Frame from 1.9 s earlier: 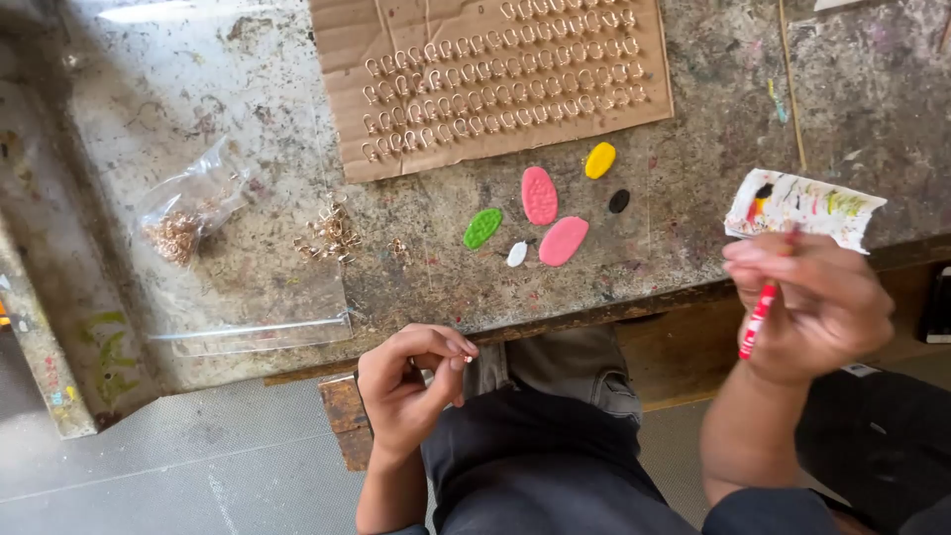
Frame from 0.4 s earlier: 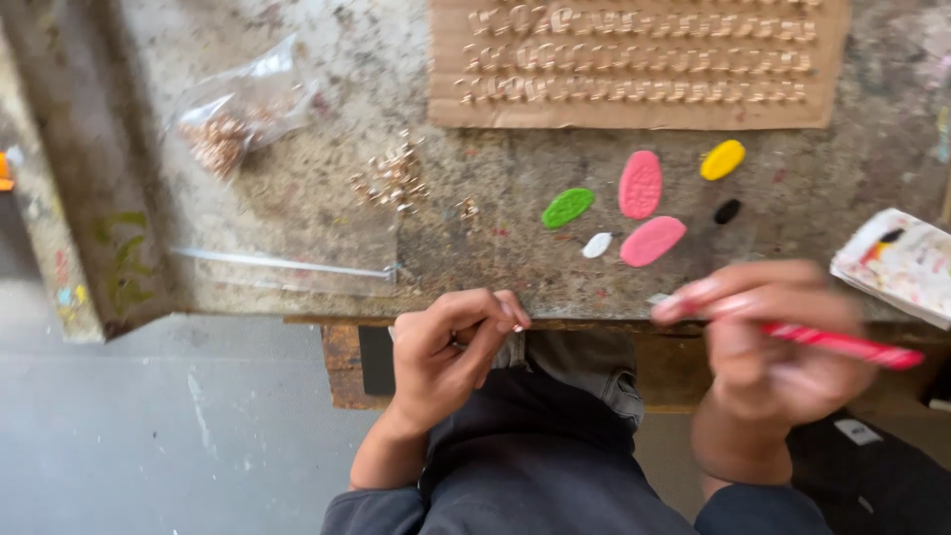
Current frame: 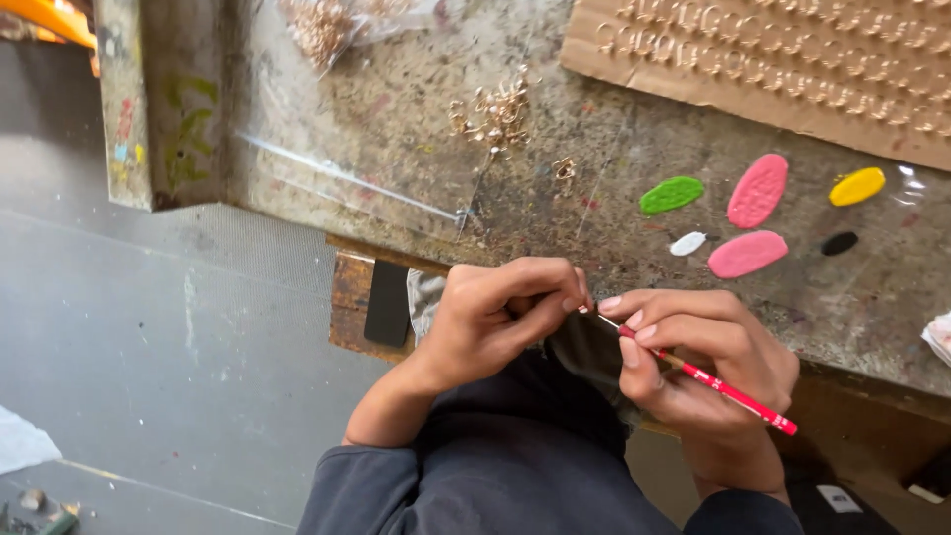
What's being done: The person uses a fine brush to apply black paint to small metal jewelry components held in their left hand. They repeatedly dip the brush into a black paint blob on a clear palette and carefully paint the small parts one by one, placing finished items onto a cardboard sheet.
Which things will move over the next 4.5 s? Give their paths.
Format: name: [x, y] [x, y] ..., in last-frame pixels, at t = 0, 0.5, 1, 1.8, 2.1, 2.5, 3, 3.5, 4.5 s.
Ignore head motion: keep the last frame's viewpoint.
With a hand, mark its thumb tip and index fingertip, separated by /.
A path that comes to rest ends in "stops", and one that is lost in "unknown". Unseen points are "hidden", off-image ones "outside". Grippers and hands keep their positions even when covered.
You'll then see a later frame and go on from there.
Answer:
fine red-handled paint brush: [704, 377] [679, 377] [674, 375] stops
right hand: [626, 328]/[647, 340] [609, 331]/[623, 337] [606, 330]/[621, 336] [605, 334]/[618, 339] [606, 339]/[619, 345] [601, 339]/[616, 343] [597, 339]/[615, 342] [599, 341]/[616, 344] [605, 347]/[625, 347]

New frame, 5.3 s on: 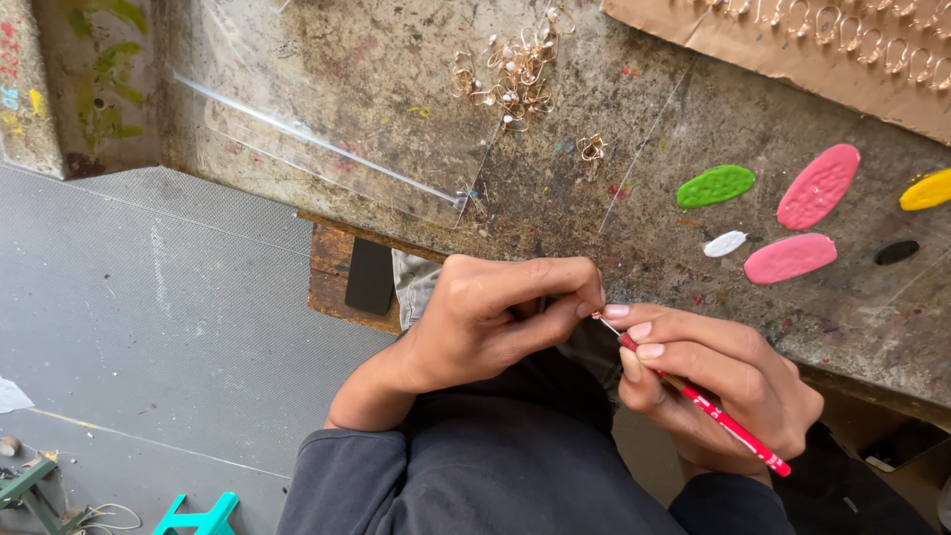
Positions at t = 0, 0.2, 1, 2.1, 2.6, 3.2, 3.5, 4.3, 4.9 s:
fine red-handled paint brush: [700, 401] [700, 401] [695, 402] [697, 404] [723, 418] outside outside outside outside
small gold earring hook: [596, 315] [596, 315] [596, 316] [595, 318] [604, 314] [621, 314] [616, 308] [627, 309] [625, 312]
left hand: [582, 300]/[593, 302] [583, 301]/[591, 301] [582, 301]/[591, 303] [580, 304]/[590, 300] [586, 298]/[595, 299] [615, 297]/[612, 302] stops
right hand: [624, 352]/[649, 357] [626, 354]/[651, 359] [621, 353]/[643, 358] [624, 355]/[645, 358] [663, 371]/[676, 377] outside outside outside outside

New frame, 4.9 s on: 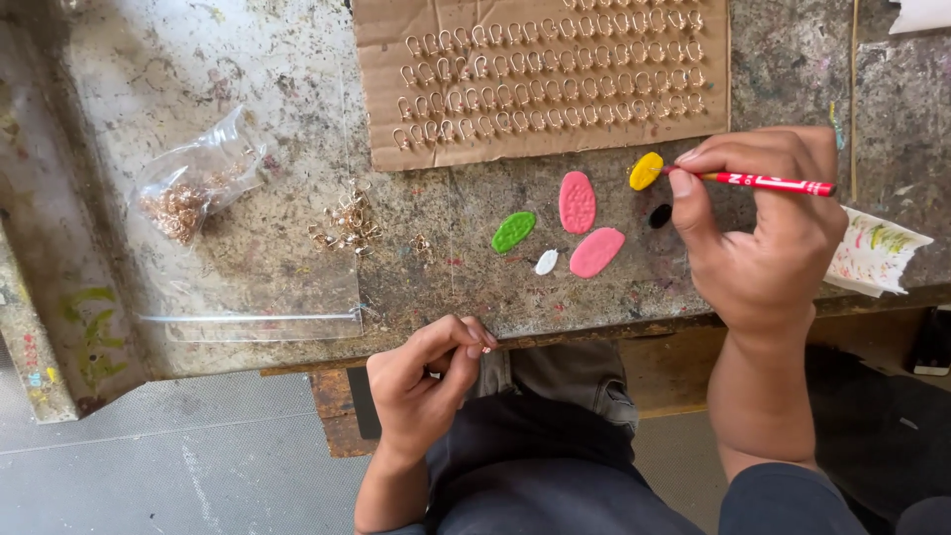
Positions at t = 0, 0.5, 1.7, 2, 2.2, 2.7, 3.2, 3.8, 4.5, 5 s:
fine red-handled paint brush: [743, 180] [779, 208] [547, 379] stops
small gold earring hook: [487, 349] [483, 345] [471, 340] stops
left hand: [473, 337]/[471, 346] [470, 337]/[469, 342] [456, 336]/[460, 341] stops
right hand: [678, 163]/[693, 167] [702, 184]/[720, 181] [491, 359]/[505, 358] [494, 359]/[507, 357] [495, 363]/[507, 354] stops

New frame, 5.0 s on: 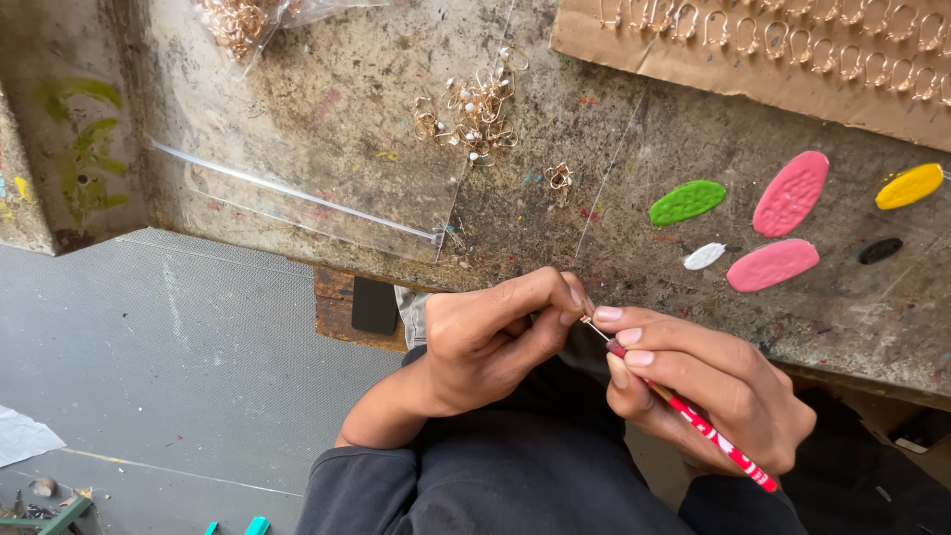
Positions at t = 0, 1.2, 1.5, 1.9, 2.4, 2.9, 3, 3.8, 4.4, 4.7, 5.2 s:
fine red-handled paint brush: [685, 410] [686, 413] [686, 412] [697, 414] [859, 435] outside outside [797, 433] [706, 396] stops
left hand: [566, 307]/[570, 313] [568, 309]/[569, 317] [569, 309]/[571, 317] [566, 313]/[571, 314] [561, 323]/[567, 319] [557, 318]/[565, 333] [558, 314]/[567, 334] [568, 321]/[573, 320] [561, 326]/[569, 313] stops
right hand: [614, 366]/[637, 356] [615, 366]/[639, 360] [615, 362]/[640, 359] [626, 362]/[649, 361] [784, 361]/[821, 375] [911, 258]/[931, 272] outside [688, 386]/[707, 397] [615, 341]/[636, 356] stops

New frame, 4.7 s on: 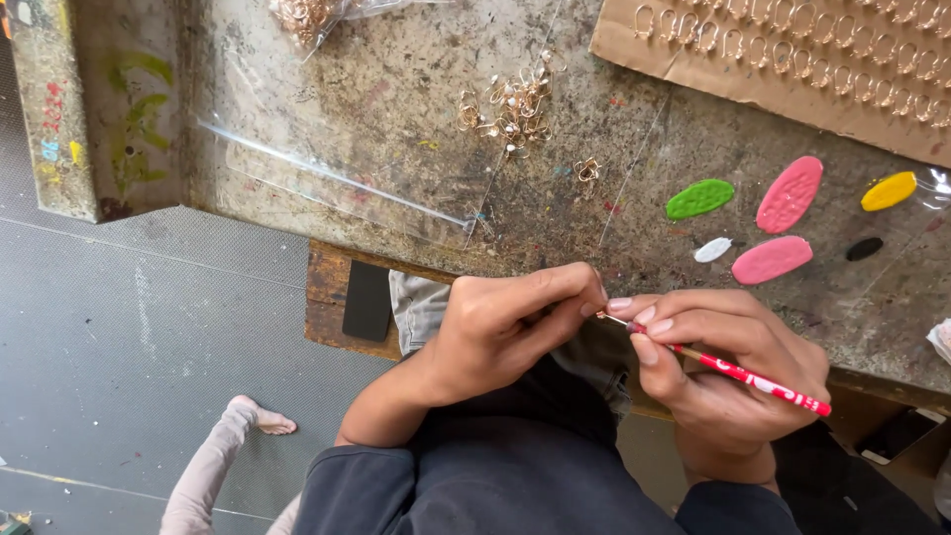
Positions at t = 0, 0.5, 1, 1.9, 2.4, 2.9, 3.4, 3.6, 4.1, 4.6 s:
fine red-handled paint brush: [722, 366] [720, 367] [739, 372] outside outside outside outside stops
small gold earring hook: [600, 314] [601, 315] [603, 316] [626, 314] [645, 322] [678, 396] [920, 13] outside outside outside
left hand: [584, 305]/[591, 293] [583, 306]/[595, 294] [585, 304]/[593, 297] [606, 289]/[605, 306] [627, 298]/[624, 323] [638, 369]/[631, 384] outside outside outside outside
right hand: [640, 318]/[659, 331] [640, 323]/[657, 334] [660, 336]/[683, 336] outside outside outside outside outside stops

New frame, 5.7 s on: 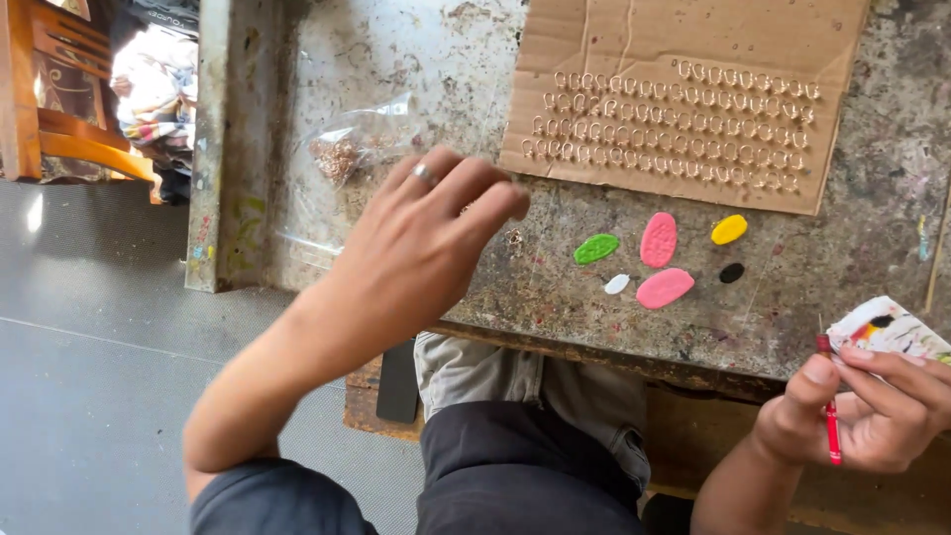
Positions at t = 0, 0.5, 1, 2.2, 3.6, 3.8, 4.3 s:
fine red-handled paint brush: [829, 398] [824, 401] [821, 399] [876, 425] [709, 311] [706, 306] [736, 357]
small gold earring hook: [516, 238] [515, 236] [513, 235] [574, 372] [563, 348] [559, 343] [560, 332]
left hand: [453, 210]/[511, 204] [518, 244]/[510, 225] [517, 242]/[515, 223] [569, 371]/[567, 369] [554, 346]/[552, 347] [551, 340]/[552, 338] [551, 328]/[551, 327]
right hand: [835, 361]/[844, 374] [825, 364]/[838, 372] [824, 361]/[837, 372] [866, 373]/[886, 396] [679, 274]/[695, 281] [675, 275]/[691, 280] [695, 320]/[721, 327]

